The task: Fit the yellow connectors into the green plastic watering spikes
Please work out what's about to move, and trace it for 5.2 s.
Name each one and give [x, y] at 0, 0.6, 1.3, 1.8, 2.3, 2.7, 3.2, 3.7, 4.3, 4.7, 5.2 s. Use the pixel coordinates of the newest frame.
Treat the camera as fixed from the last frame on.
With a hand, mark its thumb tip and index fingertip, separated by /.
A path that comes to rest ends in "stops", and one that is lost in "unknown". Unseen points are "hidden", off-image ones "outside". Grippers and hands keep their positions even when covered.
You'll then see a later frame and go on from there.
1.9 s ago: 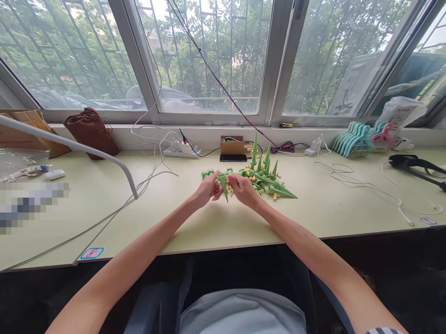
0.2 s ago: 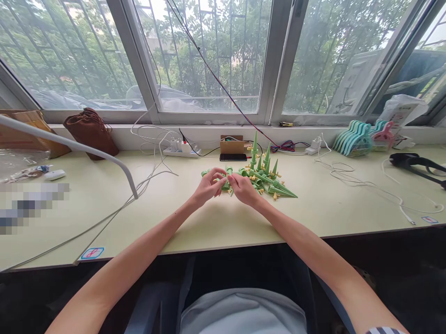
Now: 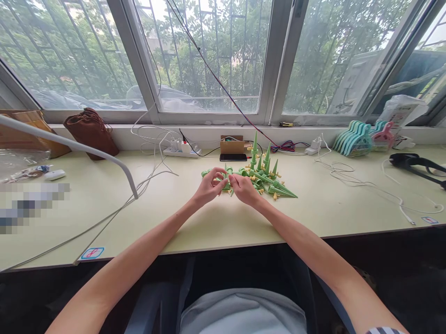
green plastic watering spike: [226, 176] [225, 174] [225, 174] [225, 174] [224, 174] [223, 175] [225, 177] [225, 178] [225, 182] [228, 189] [229, 187]
left hand: [230, 180]/[226, 176] [231, 179]/[224, 171] [231, 179]/[224, 172] [231, 178]/[226, 176] [231, 180]/[225, 180] [230, 181]/[224, 179] [230, 179]/[227, 178] [226, 172]/[223, 179] [228, 175]/[225, 181] [233, 183]/[228, 179] [232, 183]/[229, 178]

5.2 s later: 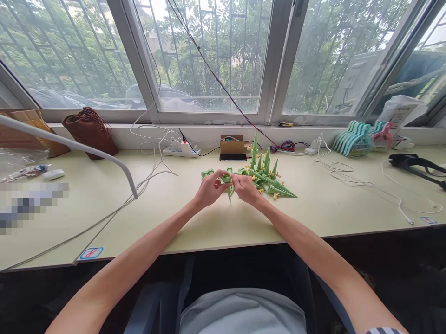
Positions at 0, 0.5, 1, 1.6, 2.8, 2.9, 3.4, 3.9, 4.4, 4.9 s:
green plastic watering spike: [229, 186] [228, 183] [227, 181] [226, 182] [227, 182] [228, 180] stops
left hand: [231, 183]/[229, 178] [229, 175]/[227, 173] [227, 170]/[224, 178] [225, 170]/[227, 180] [232, 180]/[228, 176] [233, 180]/[228, 175] [233, 181]/[227, 175] [233, 182]/[228, 177] [233, 184]/[226, 178] [233, 186]/[228, 183]

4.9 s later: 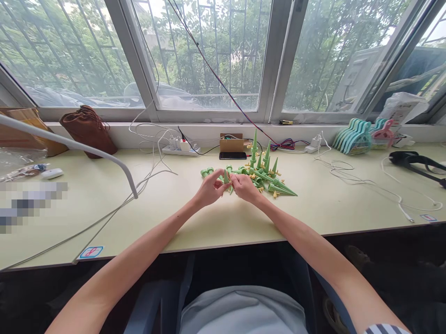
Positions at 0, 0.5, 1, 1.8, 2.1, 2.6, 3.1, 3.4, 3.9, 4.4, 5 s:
green plastic watering spike: [226, 175] [227, 176] [227, 180] [229, 183] [227, 178] [226, 179] [228, 182] [229, 180] [229, 178] [230, 177] [232, 183]
left hand: [233, 185]/[228, 182] [227, 174]/[223, 172] [230, 174]/[227, 180] [231, 183]/[228, 184] [232, 181]/[227, 173] [225, 168]/[223, 191] [229, 174]/[228, 192] [233, 182]/[223, 190] [232, 186]/[228, 189] [233, 180]/[228, 176] [231, 176]/[229, 192]

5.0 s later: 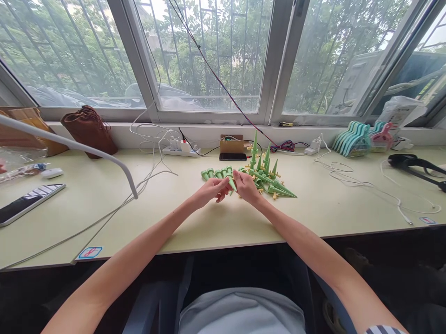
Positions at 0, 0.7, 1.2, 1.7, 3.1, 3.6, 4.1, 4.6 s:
left hand: [231, 177]/[229, 193] [233, 187]/[226, 190] [232, 185]/[229, 186] [233, 182]/[226, 187] [233, 187]/[226, 192] [234, 183]/[230, 191] [232, 182]/[229, 190] [234, 186]/[228, 191]

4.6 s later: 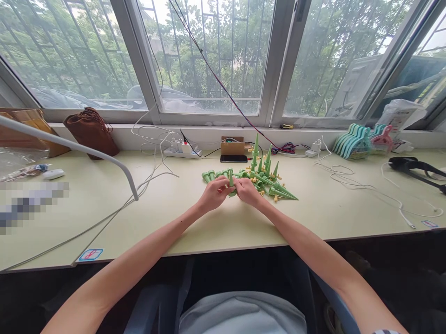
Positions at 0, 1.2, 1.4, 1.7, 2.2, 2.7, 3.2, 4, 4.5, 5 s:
green plastic watering spike: [231, 180] [229, 180] [229, 178] [229, 177] [228, 182] [226, 188] [224, 188] [224, 182] [224, 189] [222, 187]
left hand: [235, 188]/[230, 193] [233, 185]/[231, 191] [235, 185]/[232, 190] [235, 182]/[231, 189] [233, 185]/[227, 190] [231, 183]/[223, 192] [232, 183]/[224, 192] [229, 179]/[225, 186] [228, 186]/[223, 187] [225, 188]/[224, 188]
right hand: [230, 177]/[240, 192] [229, 178]/[241, 190] [230, 176]/[241, 190] [229, 175]/[240, 190] [223, 186]/[236, 195] [224, 190]/[236, 197] [222, 192]/[235, 198] [223, 186]/[238, 194] [238, 177]/[239, 182] [237, 180]/[234, 180]

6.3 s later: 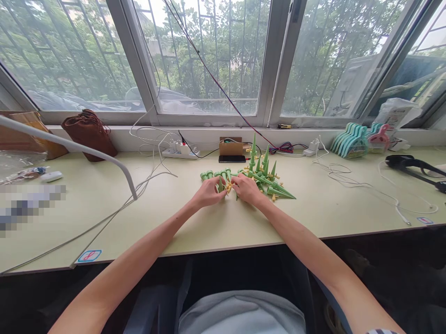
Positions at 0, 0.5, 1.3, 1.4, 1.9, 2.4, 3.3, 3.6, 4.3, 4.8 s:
left hand: [228, 191]/[225, 188] [228, 192]/[225, 188] [232, 188]/[227, 188] [232, 188]/[227, 188] [231, 185]/[227, 187] [231, 191]/[227, 191] [230, 184]/[224, 185] [231, 184]/[224, 185] [230, 181]/[224, 185] [229, 180]/[224, 185]

